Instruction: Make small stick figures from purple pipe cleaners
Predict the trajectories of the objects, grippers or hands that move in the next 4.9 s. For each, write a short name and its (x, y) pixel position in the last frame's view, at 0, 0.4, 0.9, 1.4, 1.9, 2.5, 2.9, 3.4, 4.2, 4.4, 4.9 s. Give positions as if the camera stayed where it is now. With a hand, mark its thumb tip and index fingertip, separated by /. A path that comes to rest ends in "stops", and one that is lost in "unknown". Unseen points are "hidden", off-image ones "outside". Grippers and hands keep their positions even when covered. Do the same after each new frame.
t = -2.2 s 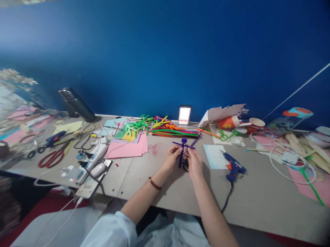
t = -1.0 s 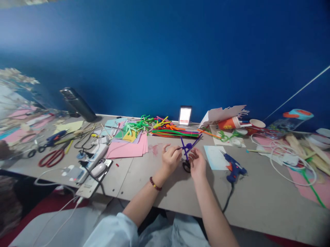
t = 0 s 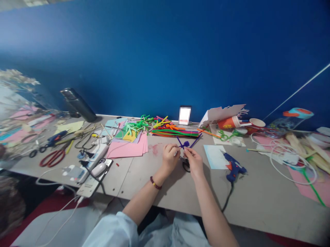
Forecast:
purple pipe cleaner stick figure: (184, 147) (182, 144) (175, 143) (177, 142) (173, 140) (178, 142) (178, 137) (170, 131) (171, 130) (174, 131) (174, 131)
left hand: (178, 150)/(181, 150) (178, 148)/(181, 147) (177, 146)/(174, 145) (178, 144)/(175, 145) (173, 143)/(172, 143) (176, 150)/(182, 149) (177, 143)/(182, 143) (171, 137)/(173, 133) (175, 138)/(175, 132) stops
right hand: (185, 149)/(184, 149) (195, 149)/(194, 148) (213, 167)/(212, 164) (239, 202)/(232, 191) (224, 165)/(219, 161) (193, 136)/(190, 134) (192, 141)/(192, 141) (197, 137)/(193, 135) (196, 136)/(194, 133) (196, 135)/(194, 135) (201, 133)/(202, 133)

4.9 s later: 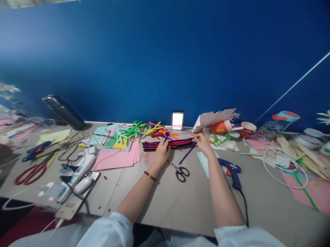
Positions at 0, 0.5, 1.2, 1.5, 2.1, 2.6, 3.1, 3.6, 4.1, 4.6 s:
purple pipe cleaner stick figure: (167, 137) (167, 137) (171, 140) (174, 141) (171, 144) (176, 139) stops
long purple pipe cleaner: (187, 139) (199, 143) (235, 154) (205, 172) (189, 159) (197, 154) (203, 153) (185, 137) (183, 137) (198, 156)
left hand: (169, 145)/(170, 139) (168, 145)/(170, 139) (167, 146)/(173, 144) (168, 147)/(173, 148) (169, 146)/(170, 147) (174, 140)/(173, 141) (174, 142)/(176, 141) (173, 143)/(177, 140) (172, 141)/(175, 138) (173, 138)/(174, 137)

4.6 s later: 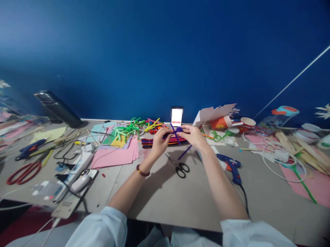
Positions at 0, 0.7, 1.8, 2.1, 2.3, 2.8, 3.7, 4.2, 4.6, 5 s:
purple pipe cleaner stick figure: (176, 133) (174, 134) (173, 134) (176, 137) (177, 137) (174, 134) (171, 133) stops
long purple pipe cleaner: (198, 151) (198, 153) (186, 160) (182, 158) (184, 157) (182, 157) (183, 157) (177, 158) (179, 156) (180, 155)
left hand: (172, 134)/(173, 133) (176, 135)/(174, 137) (174, 138)/(174, 136) (177, 140)/(175, 140) (179, 140)/(178, 140) (177, 135)/(176, 136) (171, 129)/(169, 130) stops
right hand: (176, 134)/(177, 128) (174, 134)/(174, 132) (175, 134)/(175, 135) (177, 135)/(179, 137) (178, 137)/(178, 138) (174, 133)/(176, 134) (171, 133)/(172, 132) (170, 131)/(171, 131) (170, 131)/(171, 130) (170, 132)/(171, 129)

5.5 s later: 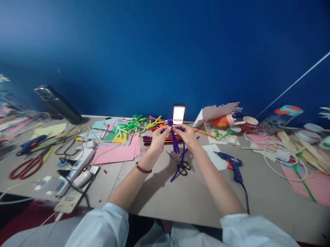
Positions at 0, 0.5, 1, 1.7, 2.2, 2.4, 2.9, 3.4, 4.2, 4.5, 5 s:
long purple pipe cleaner: (184, 153) (198, 151) (202, 160) (176, 130) (199, 151) (199, 153) (175, 128) (175, 129) (179, 128) (179, 128) (203, 133)
left hand: (172, 127)/(170, 128) (176, 132)/(174, 133) (174, 133)/(174, 132) (171, 127)/(170, 129) (176, 132)/(173, 133) (174, 130)/(172, 131) (170, 127)/(169, 128) (173, 128)/(171, 131) (177, 132)/(174, 135) (174, 132)/(175, 134) (171, 126)/(170, 130)
right hand: (173, 129)/(173, 127) (177, 129)/(178, 130) (177, 131)/(176, 131) (174, 131)/(173, 133) (179, 127)/(179, 127) (178, 128)/(178, 128) (175, 132)/(175, 131) (177, 129)/(176, 129) (179, 127)/(178, 128) (178, 128)/(177, 129) (176, 131)/(174, 132)

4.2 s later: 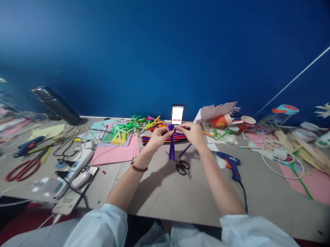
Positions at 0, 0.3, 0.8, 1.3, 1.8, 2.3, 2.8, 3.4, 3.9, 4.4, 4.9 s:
long purple pipe cleaner: (177, 128) (177, 128) (201, 133) (212, 137) (211, 137) (208, 138) (202, 134) (210, 129) (204, 134) (208, 127) (206, 127)
left hand: (175, 132)/(172, 135) (173, 132)/(173, 134) (169, 127)/(168, 130) (175, 134)/(173, 136) (175, 133)/(174, 133) (174, 135)/(176, 134) (170, 127)/(170, 128) (176, 137)/(176, 137) (170, 130)/(170, 130) (175, 136)/(174, 135) (177, 136)/(177, 137)

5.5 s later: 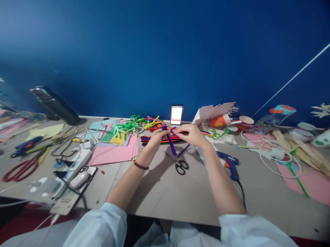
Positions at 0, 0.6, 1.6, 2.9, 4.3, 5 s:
purple pipe cleaner stick figure: (168, 134) (170, 139) (171, 133) (171, 137) (174, 145) (174, 140)
long purple pipe cleaner: (203, 132) (204, 126) (205, 129) (201, 125) (206, 131) (206, 128)
left hand: (171, 131)/(171, 133) (175, 137)/(173, 139) (175, 135)/(172, 132) (171, 133)/(170, 134) (178, 142)/(177, 143) (175, 136)/(174, 137)

